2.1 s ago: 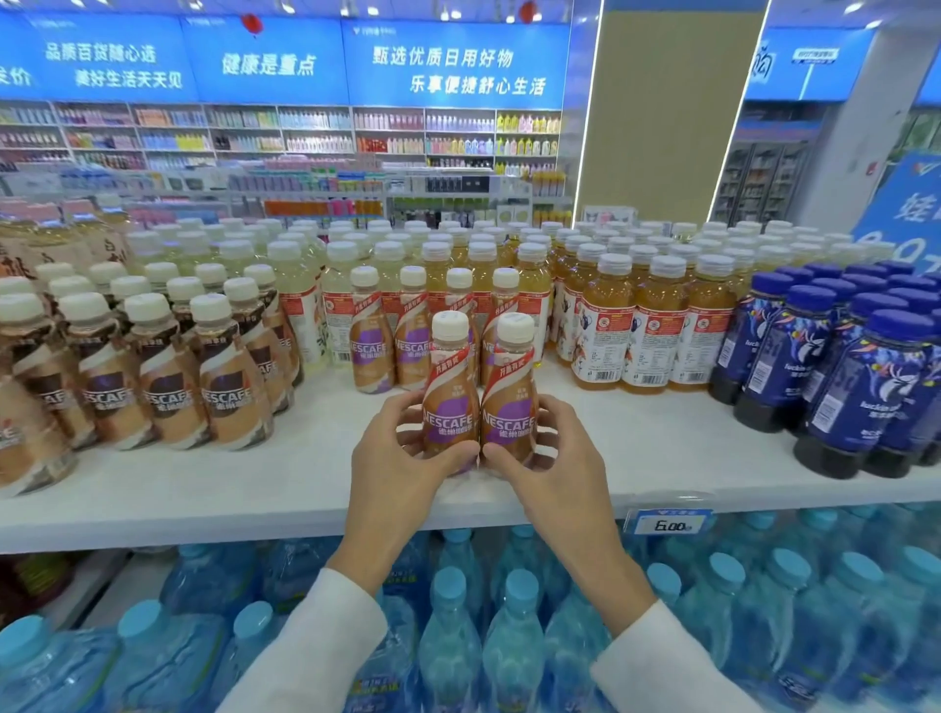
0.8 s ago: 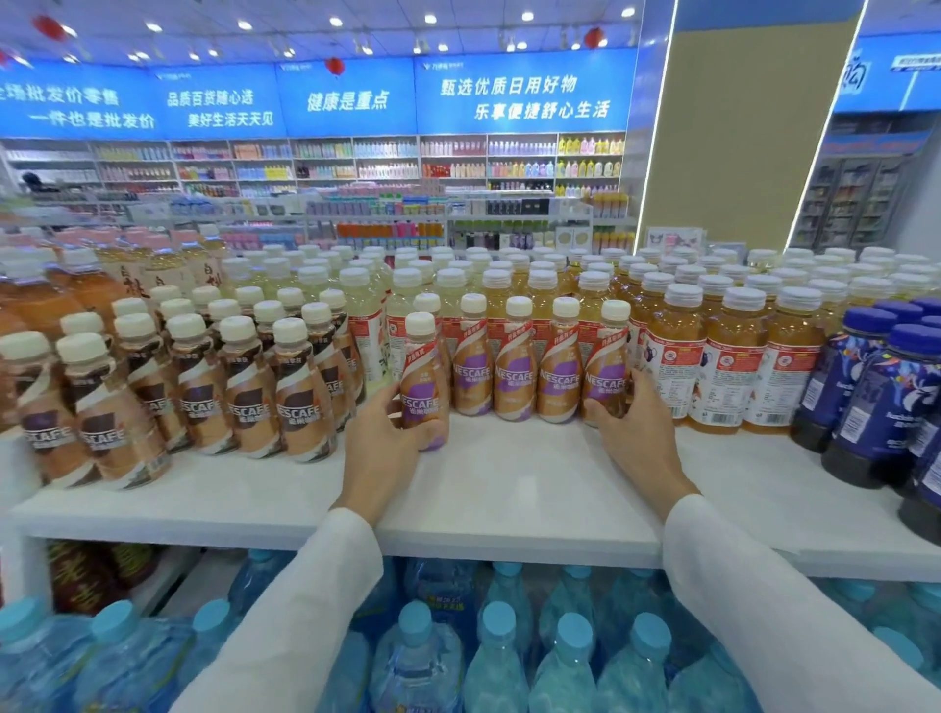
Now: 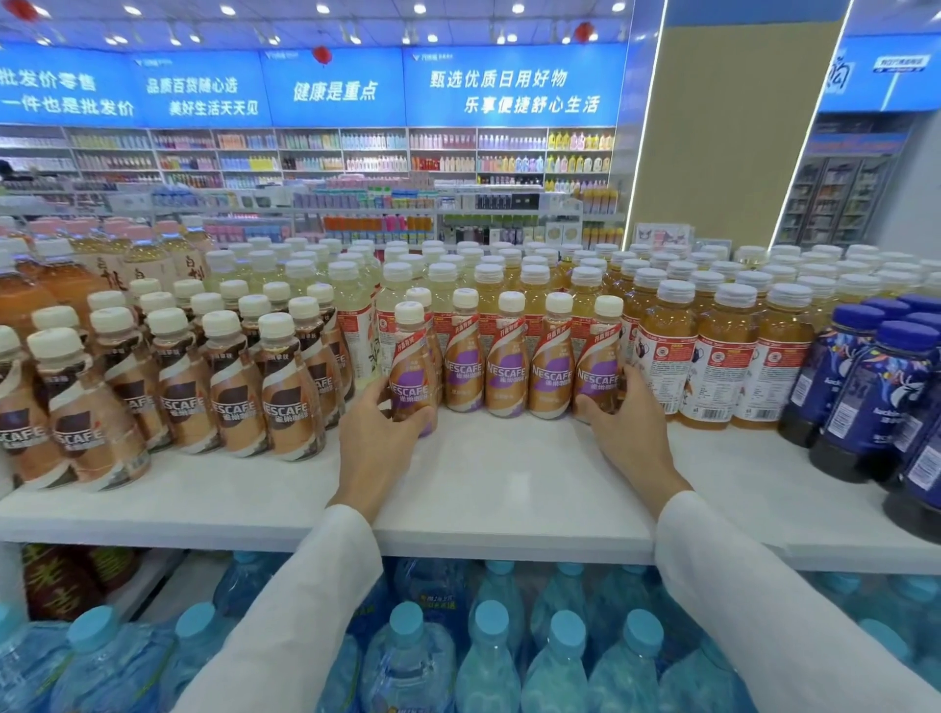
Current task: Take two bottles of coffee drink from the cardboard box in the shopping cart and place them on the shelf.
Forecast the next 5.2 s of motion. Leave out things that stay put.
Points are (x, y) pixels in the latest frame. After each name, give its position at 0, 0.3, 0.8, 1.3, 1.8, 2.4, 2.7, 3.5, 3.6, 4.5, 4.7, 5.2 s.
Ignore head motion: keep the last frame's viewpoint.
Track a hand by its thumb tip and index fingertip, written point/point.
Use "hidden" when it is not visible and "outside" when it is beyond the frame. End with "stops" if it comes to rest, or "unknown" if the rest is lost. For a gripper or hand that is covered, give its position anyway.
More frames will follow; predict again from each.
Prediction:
left hand: (435, 409)/(397, 371) (427, 420)/(385, 388) (314, 603)/(315, 574) outside outside outside outside outside outside unknown
right hand: (578, 394)/(611, 360) (580, 407)/(606, 376) (586, 577)/(585, 540) unknown

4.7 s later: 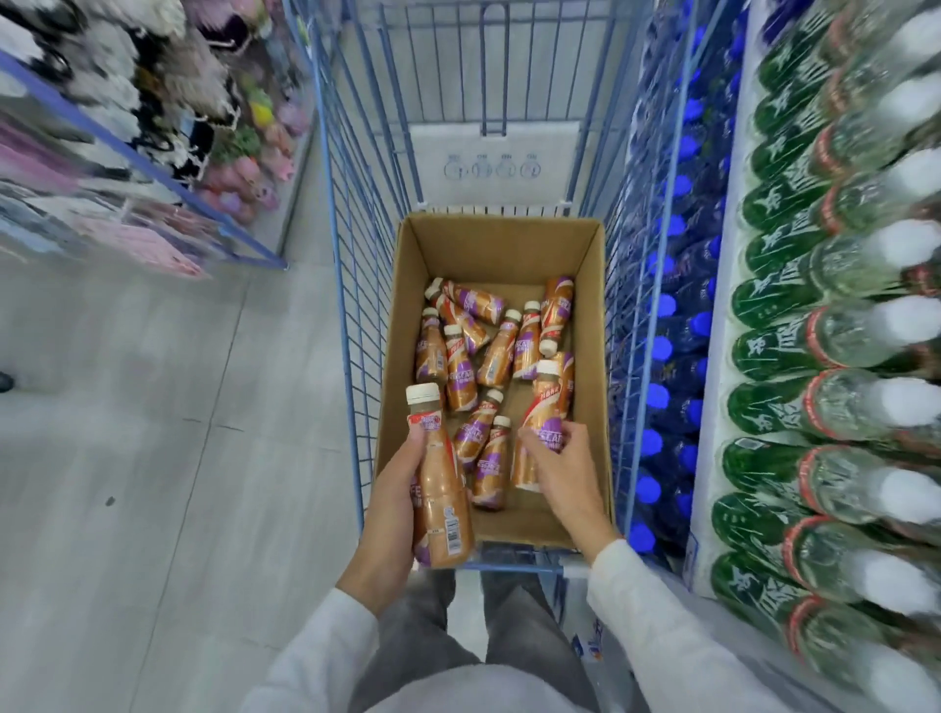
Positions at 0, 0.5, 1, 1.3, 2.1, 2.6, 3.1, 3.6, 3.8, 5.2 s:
purple-label Nescafe coffee bottle: (438, 478) (541, 628) hidden hidden hidden hidden hidden hidden hidden hidden
purple-label Nescafe coffee bottle: (540, 426) (692, 619) outside hidden hidden hidden hidden hidden hidden hidden
left hand: (427, 427)/(458, 441) (563, 507)/(585, 524) unknown
right hand: (525, 427)/(556, 417) (668, 644)/(699, 607) unknown

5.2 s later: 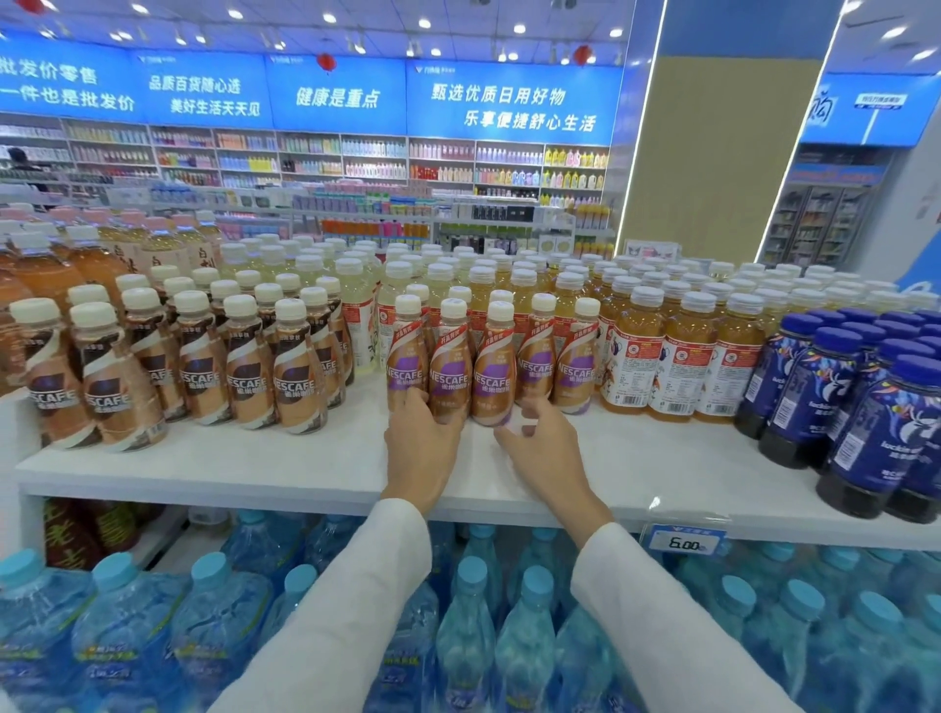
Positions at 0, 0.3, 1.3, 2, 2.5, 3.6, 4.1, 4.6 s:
left hand: (463, 404)/(437, 398) (410, 478)/(395, 459) outside unknown
right hand: (499, 425)/(518, 397) (514, 493)/(518, 466) outside outside outside outside outside outside

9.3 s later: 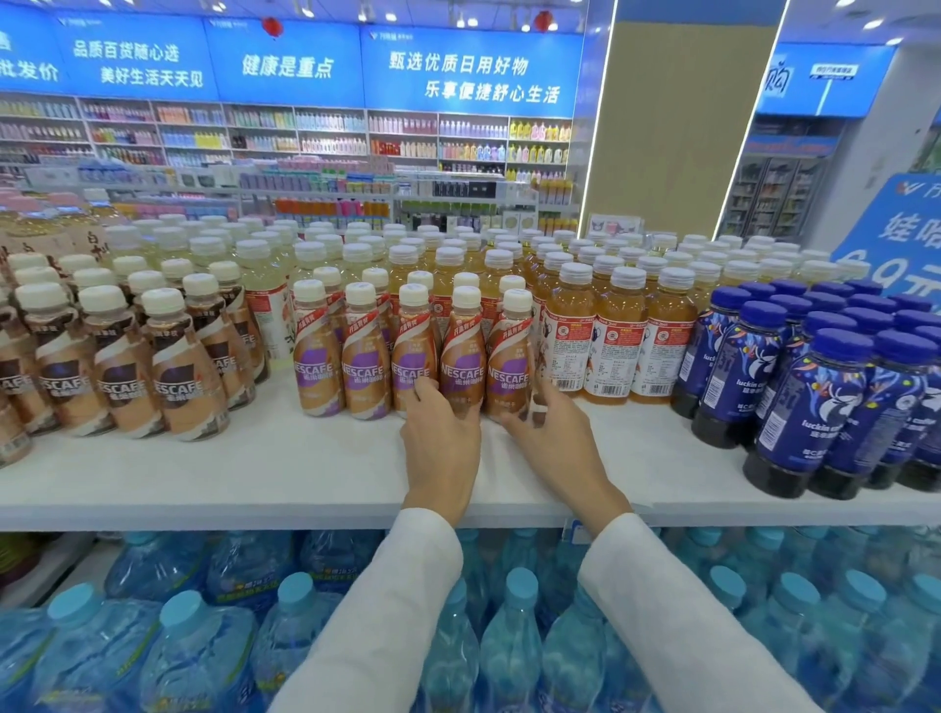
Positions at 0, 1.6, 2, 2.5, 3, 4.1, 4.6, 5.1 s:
right hand: (498, 405)/(521, 369) outside outside outside outside outside outside unknown

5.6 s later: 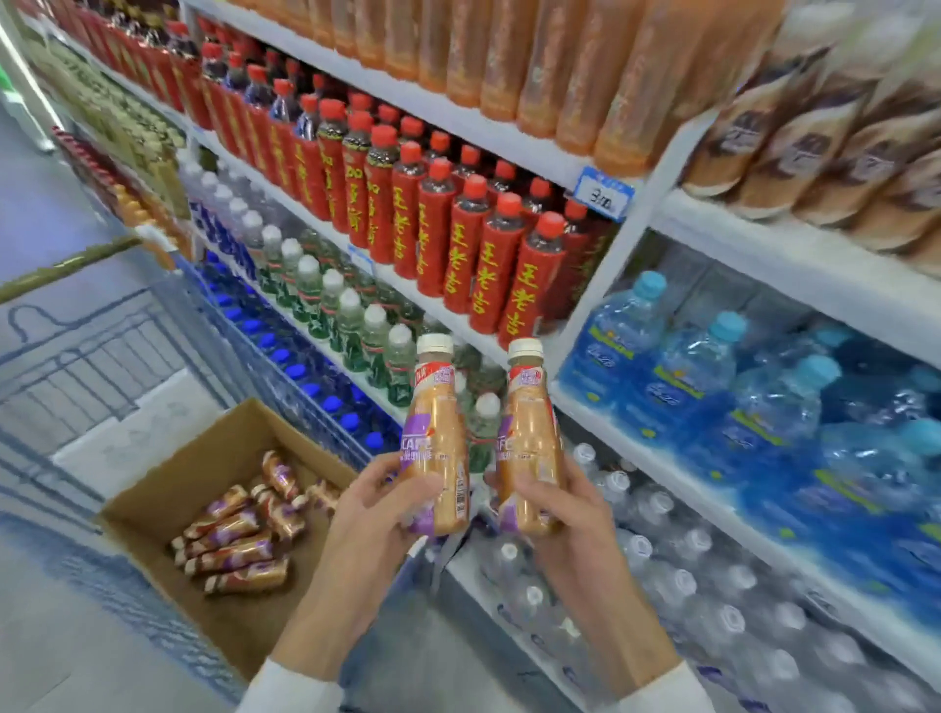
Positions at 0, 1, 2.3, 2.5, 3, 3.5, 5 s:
purple-label Nescafe coffee bottle: (435, 437) outside outside outside outside outside outside
purple-label Nescafe coffee bottle: (528, 438) outside outside outside outside outside outside
left hand: (445, 493)/(437, 466) outside outside outside outside outside (731, 601)/(714, 577)
right hand: (506, 494)/(512, 446) outside outside outside outside outside (909, 605)/(920, 588)

